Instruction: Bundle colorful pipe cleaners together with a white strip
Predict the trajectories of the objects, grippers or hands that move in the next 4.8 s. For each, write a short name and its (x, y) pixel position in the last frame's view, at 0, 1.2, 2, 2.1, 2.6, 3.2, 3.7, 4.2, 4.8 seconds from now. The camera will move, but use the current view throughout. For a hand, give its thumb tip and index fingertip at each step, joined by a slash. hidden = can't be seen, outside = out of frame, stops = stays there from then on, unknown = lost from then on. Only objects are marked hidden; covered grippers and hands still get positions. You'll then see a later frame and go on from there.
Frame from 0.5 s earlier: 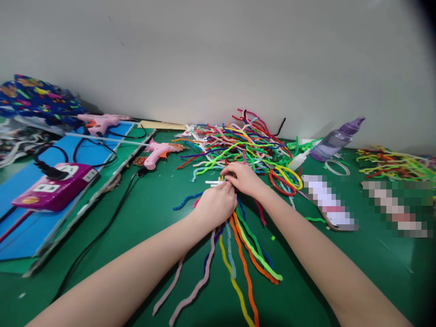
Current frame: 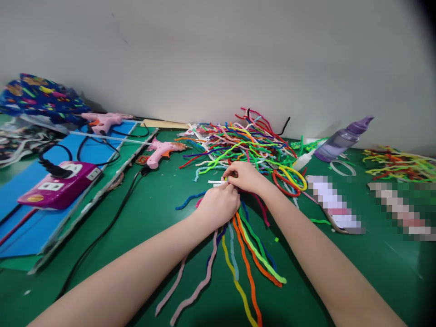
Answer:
white strip: (219, 183) (220, 183) (219, 183) (219, 183) (219, 182) (219, 183) (233, 184) stops
left hand: (237, 197)/(235, 195) (236, 195)/(231, 187) (232, 196)/(230, 192) (232, 196)/(230, 193) (233, 196)/(230, 191) (233, 197)/(229, 194) (233, 188)/(226, 192) (226, 187)/(227, 189) (221, 188)/(217, 193)
right hand: (229, 178)/(224, 180) (226, 177)/(225, 179) (225, 176)/(225, 177) (225, 175)/(225, 177) (223, 178)/(222, 180) (224, 176)/(224, 179) (230, 164)/(225, 162) (240, 189)/(231, 187) (243, 190)/(239, 191)

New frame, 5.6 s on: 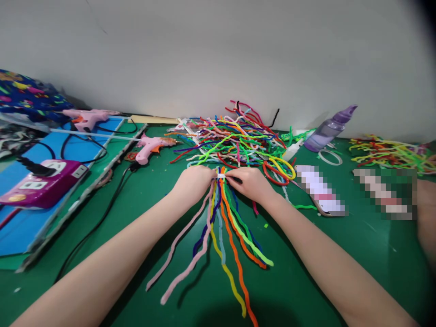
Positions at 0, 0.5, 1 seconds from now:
left hand: (212, 179)/(216, 177) (214, 180)/(215, 179) (210, 182)/(208, 185)

